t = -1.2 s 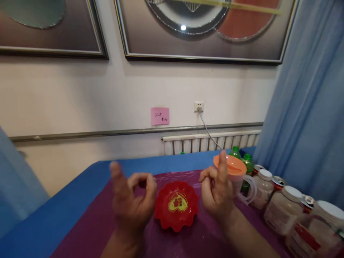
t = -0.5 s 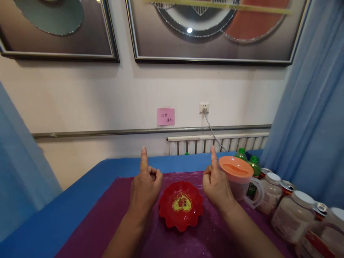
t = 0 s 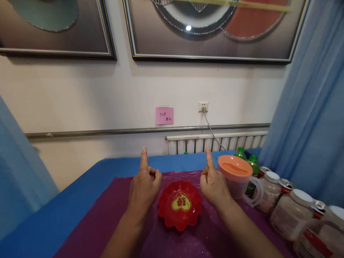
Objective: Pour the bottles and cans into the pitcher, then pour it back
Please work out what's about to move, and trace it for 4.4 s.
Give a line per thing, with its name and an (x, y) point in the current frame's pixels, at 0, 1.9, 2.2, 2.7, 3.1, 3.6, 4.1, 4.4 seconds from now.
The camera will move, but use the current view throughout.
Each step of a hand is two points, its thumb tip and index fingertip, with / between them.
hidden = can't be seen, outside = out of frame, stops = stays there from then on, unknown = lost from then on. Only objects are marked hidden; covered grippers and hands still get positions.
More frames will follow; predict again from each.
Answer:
clear plastic pitcher: (235, 183) (235, 183) (238, 186) (250, 194) (250, 243) (249, 234) (246, 232) (245, 233)
orange pitcher lid: (235, 166) (235, 166) (236, 162) (243, 166) (237, 201) (241, 197) (243, 197) (244, 198)
left hand: (157, 171)/(142, 149) (132, 203)/(128, 196) (154, 203)/(152, 190) (209, 181)/(209, 168) (242, 196)/(241, 193) (240, 197)/(238, 199) (242, 196)/(241, 200) (246, 197)/(246, 202)
right hand: (206, 175)/(208, 149) (260, 216)/(262, 198) (254, 179)/(251, 186) (270, 183)/(269, 197) (263, 211)/(270, 229) (265, 214)/(274, 233) (263, 213)/(264, 228) (263, 214)/(263, 227)

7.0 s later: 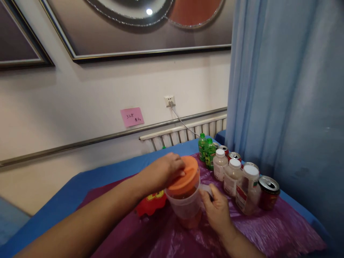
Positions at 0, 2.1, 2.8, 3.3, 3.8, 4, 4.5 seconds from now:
orange pitcher lid: (184, 176) (103, 222) stops
clear bottle with red and white label and green neck band: (248, 192) (247, 189) outside outside outside outside (251, 213)
white cap of the red-label bottle: (250, 171) (249, 167) (224, 231) (197, 241) (196, 228) (185, 210) (151, 206)
right hand: (201, 191)/(205, 200) (238, 193)/(256, 184) outside/(229, 242) outside/(215, 234) outside/(218, 230) outside/(218, 226) (260, 211)/(250, 185)

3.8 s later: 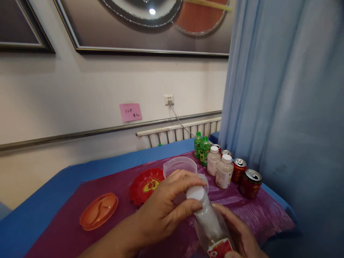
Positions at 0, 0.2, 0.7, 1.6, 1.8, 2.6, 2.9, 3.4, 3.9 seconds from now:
clear bottle with red and white label and green neck band: (213, 231) (210, 228) (238, 194) (215, 165) (211, 164) (206, 162) (205, 161) (203, 156) (181, 148)
white cap of the red-label bottle: (196, 193) (187, 181) (155, 185) (146, 197) stops
left hand: (201, 205)/(210, 189) (198, 188)/(203, 175) (149, 178)/(162, 178) (146, 199)/(146, 192) (149, 200)/(149, 192) stops
right hand: outside/(211, 208) (223, 255)/(210, 206) (245, 192)/(238, 174) (222, 172)/(216, 156) (221, 170)/(212, 155) (219, 165)/(206, 153) (218, 163)/(206, 153) (215, 159)/(201, 152) (190, 156)/(173, 163)

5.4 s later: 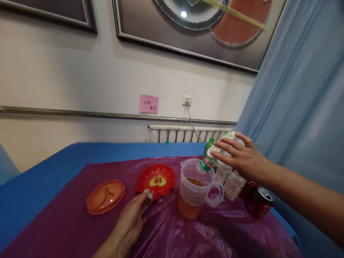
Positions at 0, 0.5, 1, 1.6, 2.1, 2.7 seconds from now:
clear bottle with red and white label and green neck band: (221, 151) (216, 152) (170, 208) (168, 217) (159, 237) (164, 241)
white cap of the red-label bottle: (150, 195) (151, 184) (151, 179) (148, 196) (153, 188) (160, 184)
left hand: (151, 189)/(150, 194) (158, 185)/(154, 179) (157, 188)/(156, 166) (144, 212)/(153, 184) (153, 195)/(159, 182) (157, 224)/(168, 193)
right hand: (228, 155)/(212, 154) (219, 161)/(216, 144) (170, 223)/(177, 190) (163, 235)/(171, 200) (164, 250)/(157, 210) (172, 233)/(159, 213)

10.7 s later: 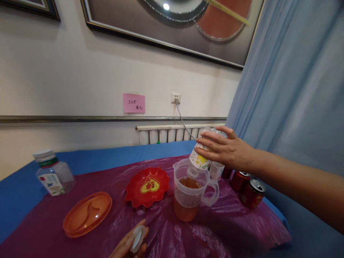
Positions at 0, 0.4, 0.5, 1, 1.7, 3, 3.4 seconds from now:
clear bottle with white and yellow label: (204, 153) (205, 146) (198, 161) (165, 227) outside outside (162, 255)
white cap of the yellow-label bottle: hidden (140, 218) (136, 206) (132, 217) (140, 232) (143, 225) (149, 217)
right hand: (209, 150)/(197, 151) (205, 162)/(207, 148) (195, 183)/(197, 164) (165, 251)/(168, 211) outside/(156, 244) outside/(159, 249) outside/(154, 248)

